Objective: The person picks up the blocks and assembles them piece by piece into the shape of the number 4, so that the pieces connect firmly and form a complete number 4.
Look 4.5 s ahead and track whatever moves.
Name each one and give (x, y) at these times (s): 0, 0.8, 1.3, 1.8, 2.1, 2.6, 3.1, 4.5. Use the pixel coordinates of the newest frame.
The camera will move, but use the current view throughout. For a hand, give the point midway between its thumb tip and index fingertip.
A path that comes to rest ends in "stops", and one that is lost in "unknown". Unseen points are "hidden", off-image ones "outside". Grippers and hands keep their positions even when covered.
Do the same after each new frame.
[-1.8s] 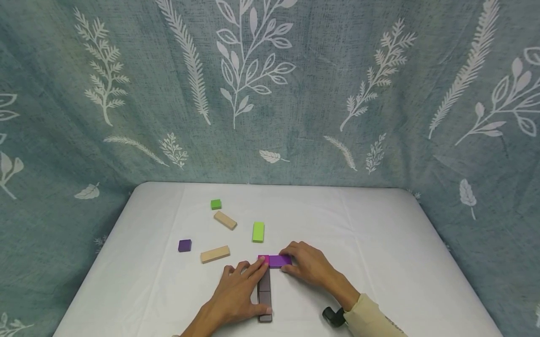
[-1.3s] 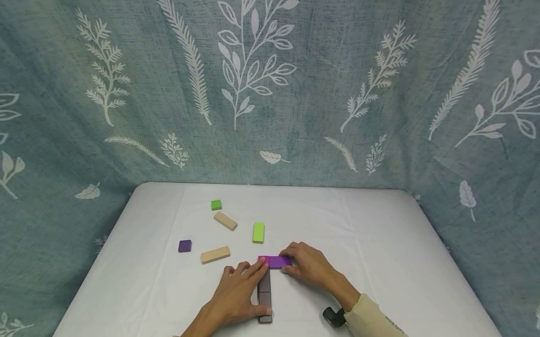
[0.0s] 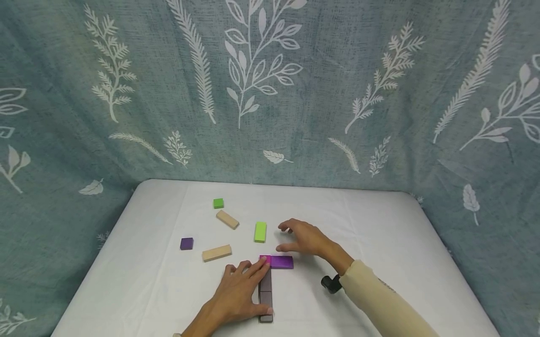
right hand: (284, 237) (277, 230) (272, 229) (268, 229) (267, 230) (267, 229) (267, 230) (271, 238)

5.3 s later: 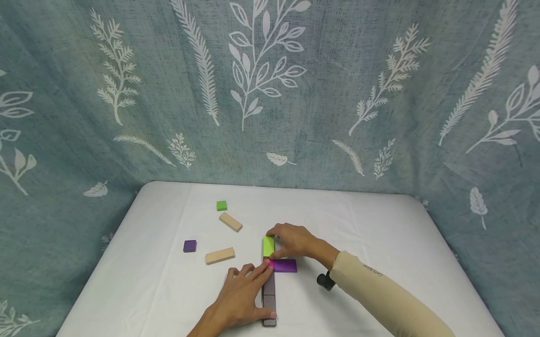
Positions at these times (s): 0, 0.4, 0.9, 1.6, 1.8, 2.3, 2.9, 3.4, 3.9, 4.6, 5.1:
right hand: (275, 244) (274, 244) (274, 245) (275, 245) (275, 245) (275, 243) (279, 246) (279, 254) (280, 263) (278, 266) (277, 269)

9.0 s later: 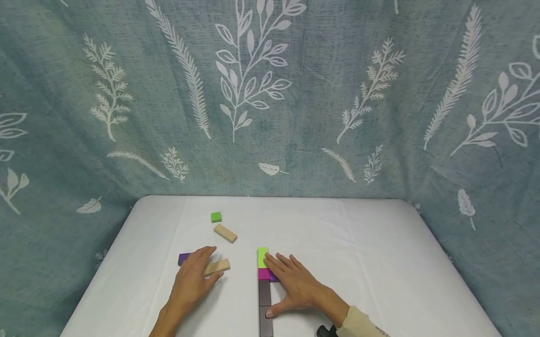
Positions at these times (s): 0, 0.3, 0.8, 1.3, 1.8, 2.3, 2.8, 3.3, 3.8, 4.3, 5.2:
natural wood rectangular block: (216, 268) (216, 268) (216, 268) (216, 268) (216, 267) (219, 269) (224, 271) (230, 272) (235, 272) (239, 273) (243, 275)
left hand: (227, 257) (224, 257) (224, 256) (228, 258) (228, 264) (231, 265) (236, 267) (241, 268) (246, 268) (250, 270) (254, 270)

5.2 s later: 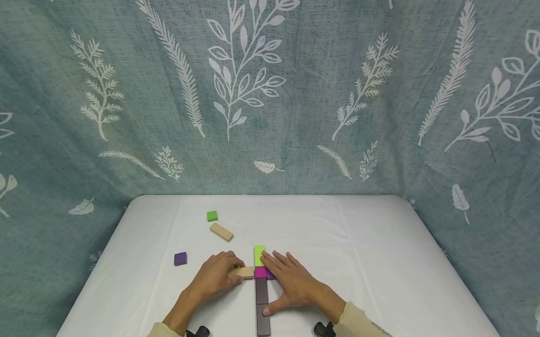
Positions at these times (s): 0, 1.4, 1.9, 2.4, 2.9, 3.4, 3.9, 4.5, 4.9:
left hand: (250, 269) (252, 269) (253, 266) (250, 263) (245, 262) (242, 261) (239, 259) (233, 255) (229, 253)

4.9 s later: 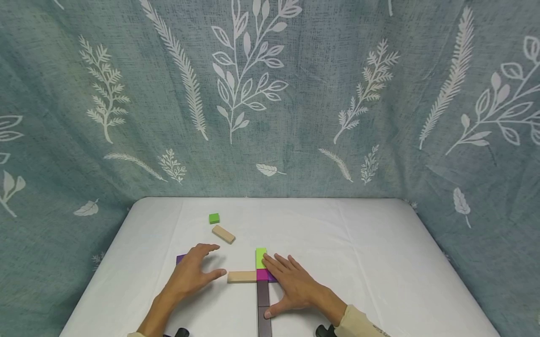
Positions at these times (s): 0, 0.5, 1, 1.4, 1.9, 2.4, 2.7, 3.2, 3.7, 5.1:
left hand: (231, 255) (223, 251) (213, 248) (208, 248) (204, 249) (202, 252) (200, 253) (196, 255) stops

